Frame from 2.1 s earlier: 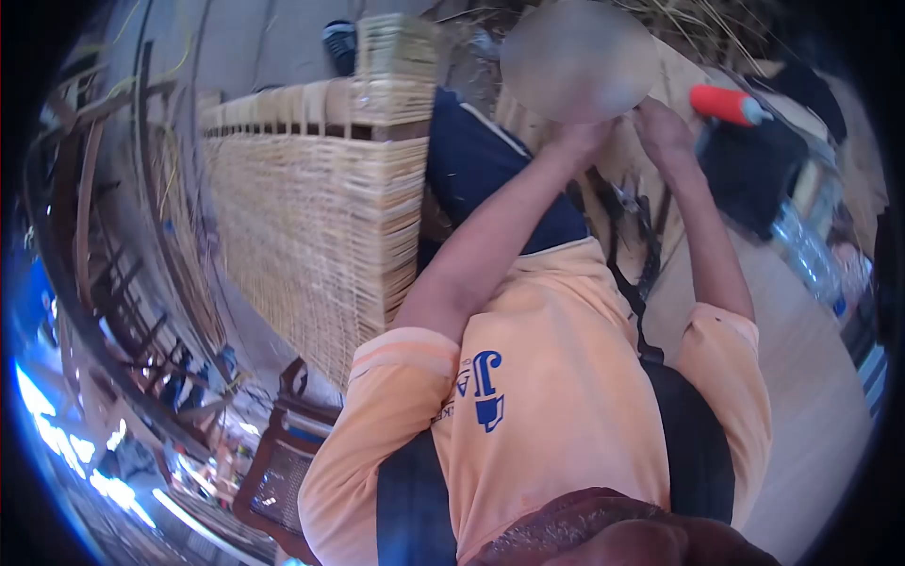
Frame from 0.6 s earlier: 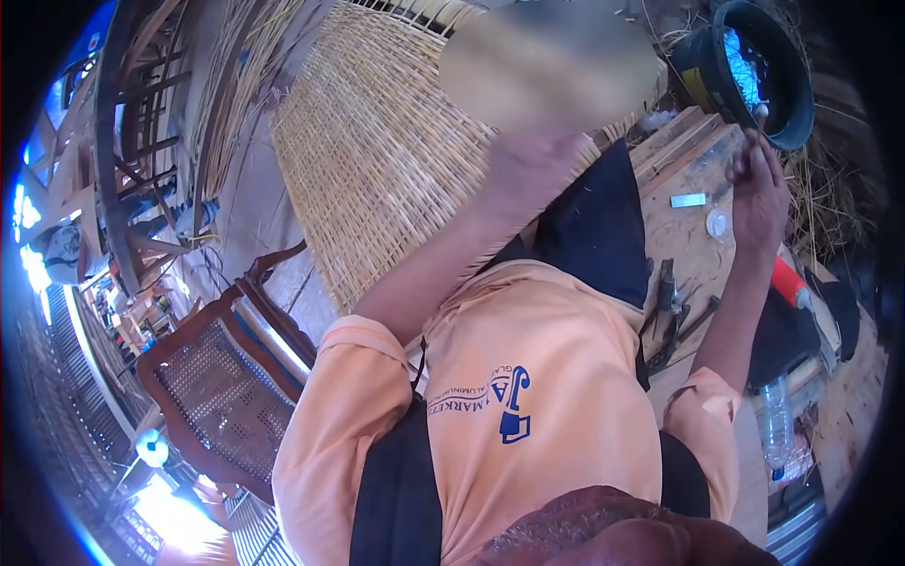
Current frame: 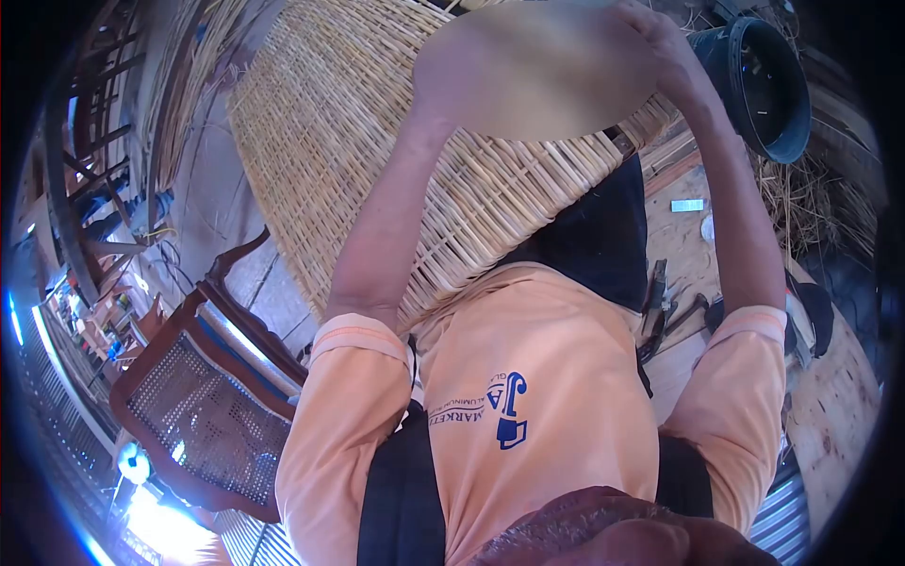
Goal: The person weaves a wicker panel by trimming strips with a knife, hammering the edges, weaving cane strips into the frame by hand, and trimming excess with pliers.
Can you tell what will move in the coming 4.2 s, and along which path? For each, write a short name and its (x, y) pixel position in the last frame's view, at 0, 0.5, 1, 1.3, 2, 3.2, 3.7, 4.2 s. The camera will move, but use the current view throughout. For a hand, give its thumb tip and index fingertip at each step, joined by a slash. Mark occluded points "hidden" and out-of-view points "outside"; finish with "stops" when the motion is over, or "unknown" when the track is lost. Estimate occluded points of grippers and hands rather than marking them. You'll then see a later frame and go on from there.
woven wicker panel: (396, 149) (418, 167) (421, 173) (426, 178) (424, 185) (437, 197) (440, 203) (429, 203)
left hand: (491, 40)/(479, 34) (477, 29)/(474, 34) (478, 27)/(476, 31) (478, 28)/(478, 36) (434, 17)/(440, 8) (451, 25)/(452, 18) stops
right hand: (601, 31)/(593, 23) (543, 23)/(533, 17) (539, 24)/(531, 19) (543, 23)/(536, 18) (549, 2)/(542, 5) (511, 6)/(513, 4) (502, 8)/(505, 8) (505, 8)/(515, 12)

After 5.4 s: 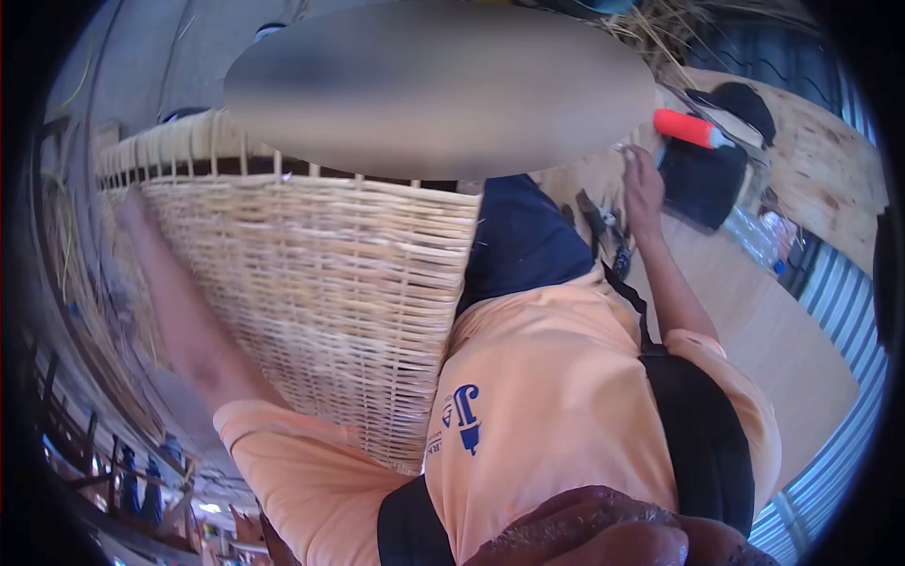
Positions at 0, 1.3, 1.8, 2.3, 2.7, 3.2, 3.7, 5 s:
woven wicker panel: (318, 276) hidden hidden (278, 312) (286, 311) (286, 310) (299, 306) (312, 334)
cutting pliers with black looped handle: (618, 246) hidden hidden hidden hidden hidden hidden (642, 264)

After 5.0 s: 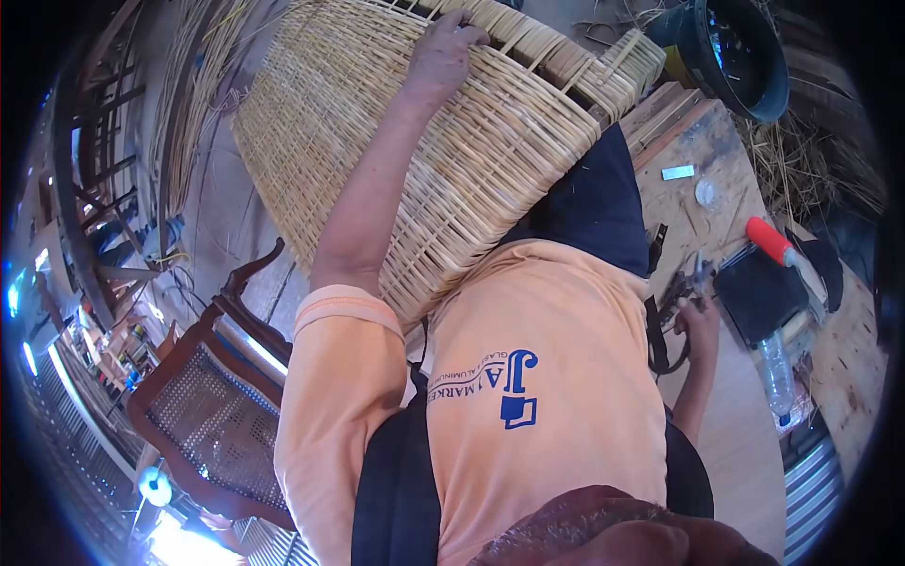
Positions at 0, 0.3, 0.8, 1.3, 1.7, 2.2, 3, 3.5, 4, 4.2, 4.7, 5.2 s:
woven wicker panel: (410, 149) (404, 145) (404, 131) (408, 115) (437, 110) (416, 127) (423, 125) (413, 142) (406, 156) (407, 162) (420, 151) (427, 129)
cutting pliers with black looped handle: (684, 300) (667, 272) (548, 48) (530, 46) (548, 55) (651, 124) (671, 259) (666, 298) (669, 291) (670, 288) (672, 278) (672, 278)
left hand: (458, 45)/(484, 35) (480, 47)/(469, 37) (472, 36)/(470, 35) (471, 36)/(470, 35) (475, 36)/(470, 34) (450, 56)/(459, 39) (463, 56)/(475, 38) (478, 75)/(477, 47) (297, 246)/(292, 244) (294, 252)/(313, 237) (576, 181)/(548, 116) (573, 175)/(539, 105)
right hand: (682, 303)/(683, 292) (683, 270)/(663, 247) (521, 36)/(550, 80) (498, 40)/(528, 73) (498, 44)/(528, 80) (666, 122)/(655, 149) (679, 232)/(670, 250) (663, 269)/(667, 281) (676, 218)/(679, 202) (635, 134)/(629, 121) (616, 132)/(578, 111) (602, 127)/(579, 111)

